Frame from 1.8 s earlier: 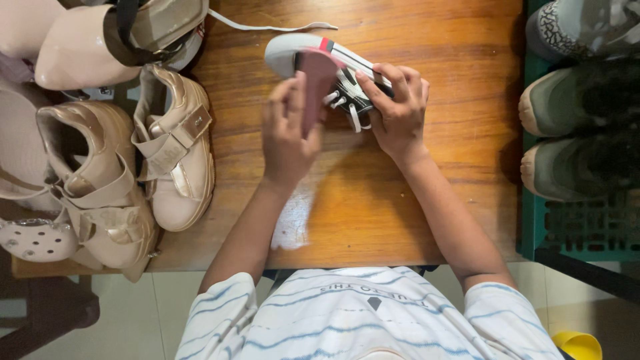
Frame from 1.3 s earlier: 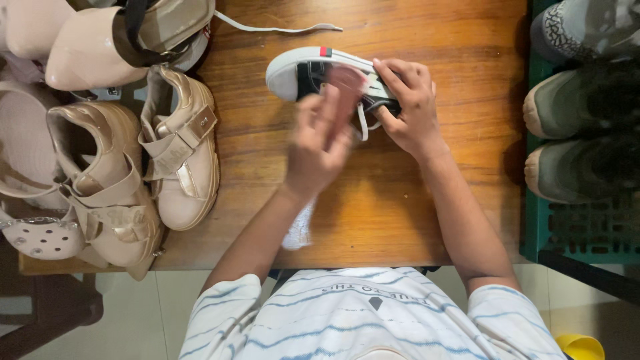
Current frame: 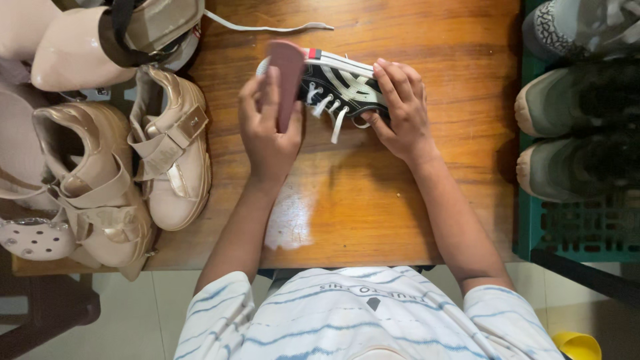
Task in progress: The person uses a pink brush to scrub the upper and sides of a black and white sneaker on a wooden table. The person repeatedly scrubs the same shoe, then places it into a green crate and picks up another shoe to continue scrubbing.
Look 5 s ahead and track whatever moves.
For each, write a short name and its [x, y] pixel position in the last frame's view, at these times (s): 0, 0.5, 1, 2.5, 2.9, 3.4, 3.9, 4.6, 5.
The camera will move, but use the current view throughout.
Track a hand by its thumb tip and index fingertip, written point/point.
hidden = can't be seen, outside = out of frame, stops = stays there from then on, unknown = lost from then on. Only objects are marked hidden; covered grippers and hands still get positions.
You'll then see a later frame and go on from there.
pink scrub brush: [283, 84] [332, 106] [338, 103] [343, 114] [341, 114] [306, 94] [289, 88] [298, 91] [293, 91]
left hand: [307, 107]/[287, 69] [321, 132]/[325, 92] [330, 136]/[324, 89] [336, 137]/[332, 96] [334, 136]/[333, 98] [313, 119]/[310, 79] [309, 109]/[290, 73] [309, 117]/[301, 76] [307, 114]/[295, 76]
right hand: [366, 115]/[378, 69] [378, 110]/[376, 72] [378, 112]/[376, 67] [365, 110]/[377, 69] [362, 111]/[377, 70] [361, 112]/[375, 70] [363, 110]/[375, 70] [359, 113]/[374, 75] [355, 122]/[375, 74]

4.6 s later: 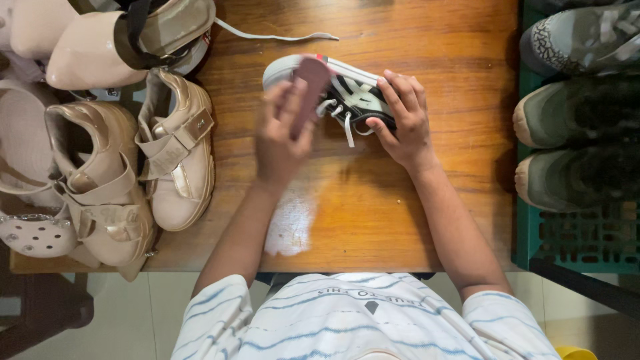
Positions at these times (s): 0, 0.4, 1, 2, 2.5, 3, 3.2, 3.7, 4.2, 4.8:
pink scrub brush: [305, 96] [301, 96] [339, 116] [298, 91] [339, 109] [304, 99] [339, 121] [309, 108] [316, 112] [295, 98]
left hand: [315, 121]/[309, 82] [314, 119]/[304, 81] [332, 138]/[333, 103] [321, 116]/[305, 78] [334, 128]/[330, 87] [318, 122]/[313, 85] [331, 140]/[328, 100] [321, 127]/[322, 95] [320, 130]/[312, 89] [312, 121]/[301, 88]
right hand: [364, 119]/[380, 82] [360, 128]/[381, 82] [359, 127]/[380, 82] [373, 121]/[369, 92] [367, 127]/[367, 96] [367, 127]/[367, 85] [366, 126]/[374, 77] [353, 130]/[373, 79] stops

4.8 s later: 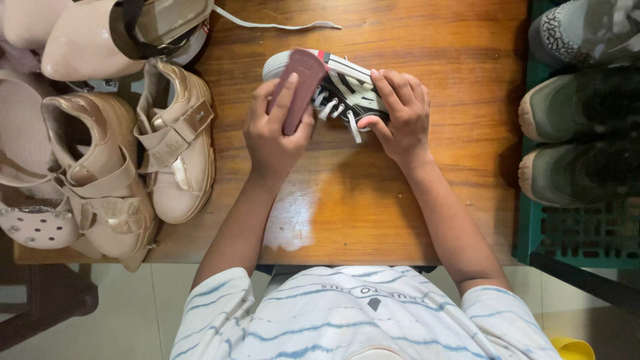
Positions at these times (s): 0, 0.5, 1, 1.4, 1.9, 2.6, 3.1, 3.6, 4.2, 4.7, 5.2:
pink scrub brush: [296, 90] [333, 112] [321, 106] [311, 100] [306, 97] [300, 94] [327, 112] [331, 114] [312, 104] [342, 119] [312, 99]
left hand: [313, 114]/[302, 80] [325, 129]/[322, 96] [325, 129]/[320, 94] [320, 120]/[315, 88] [314, 122]/[307, 87] [316, 117]/[304, 85] [322, 128]/[318, 98] [327, 133]/[326, 101] [317, 123]/[310, 92] [335, 138]/[332, 107] [321, 119]/[316, 89]

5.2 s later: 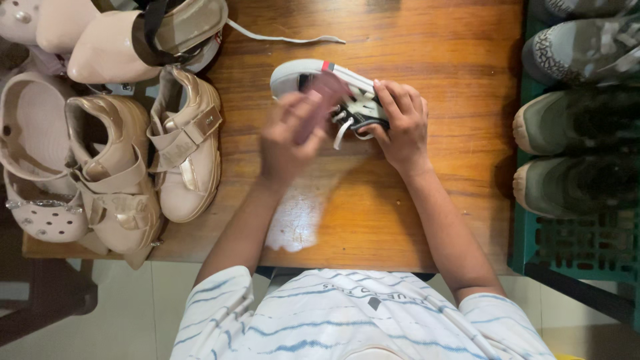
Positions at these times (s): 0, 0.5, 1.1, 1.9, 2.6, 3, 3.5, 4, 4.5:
pink scrub brush: [317, 106] [310, 102] [320, 112] [311, 99] [338, 114] [358, 111] [377, 105] [393, 99] [407, 89]
left hand: [325, 125]/[322, 96] [322, 120]/[311, 90] [328, 130]/[324, 99] [321, 117]/[316, 85] [333, 134]/[336, 101] [348, 141]/[354, 100] [368, 125]/[334, 65] [347, 125]/[348, 100] [347, 115]/[345, 106]
right hand: [363, 127]/[377, 84] [375, 122]/[380, 83] [378, 119]/[380, 85] [366, 131]/[380, 85] [368, 137]/[380, 85] [375, 147]/[423, 70] [382, 129]/[410, 91] [393, 120]/[431, 97] [392, 104]/[426, 92]

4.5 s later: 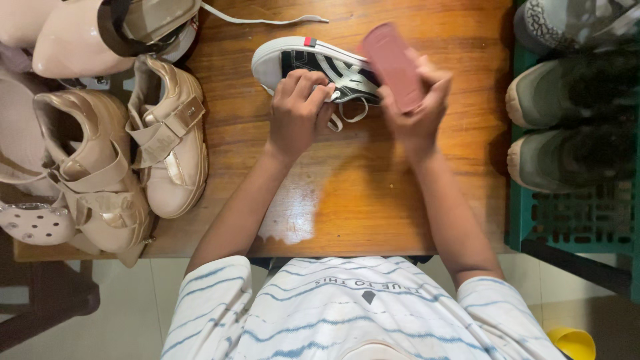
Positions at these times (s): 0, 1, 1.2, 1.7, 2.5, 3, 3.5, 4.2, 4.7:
pink scrub brush: [394, 68] [369, 83] [371, 80] [354, 91] [368, 77] [355, 84] [372, 77] [375, 73] [363, 80]
black and white sneaker: [322, 73] [320, 98] [316, 96] [320, 99] [313, 96] [311, 91] [313, 100] [313, 81] [306, 63]
left hand: [332, 99]/[329, 90] [340, 121]/[337, 109] [337, 112]/[325, 88] [327, 114]/[319, 105] [331, 109]/[326, 99] [310, 100]/[311, 82] [317, 89]/[317, 76] [305, 93]/[292, 41] [294, 76]/[305, 40]
right hand: [379, 85]/[415, 71] [365, 103]/[388, 70] [368, 100]/[393, 66] [358, 109]/[375, 78] [364, 97]/[387, 64] [354, 104]/[373, 72] [367, 95]/[390, 66] [368, 93]/[391, 66] [358, 103]/[381, 72]

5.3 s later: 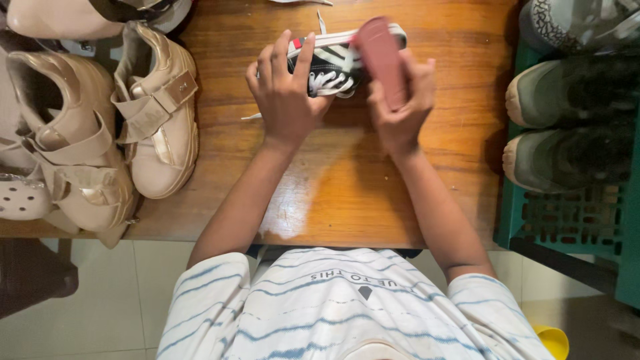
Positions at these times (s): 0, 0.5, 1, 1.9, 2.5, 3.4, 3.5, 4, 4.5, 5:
pink scrub brush: [383, 64] [417, 49] [380, 57] [350, 72] [399, 49] [356, 65] [352, 67] [387, 53] [384, 53] [350, 69]
black and white sneaker: [328, 61] [329, 61] [316, 54] stops
left hand: [329, 83]/[310, 35] [342, 76]/[304, 59] [318, 66]/[291, 49] [313, 76]/[320, 60] [313, 76]/[318, 62] [314, 76]/[321, 58] [312, 81]/[319, 59] [316, 80]/[319, 62] [313, 78]/[319, 64] [309, 75]/[319, 63]
right hand: [380, 81]/[404, 49] [398, 66]/[429, 43] [373, 75]/[397, 51] [360, 90]/[377, 56] [384, 72]/[413, 42] [362, 86]/[383, 52] [361, 86]/[379, 53] [377, 74]/[402, 41] [377, 75]/[402, 44] [358, 93]/[383, 55]

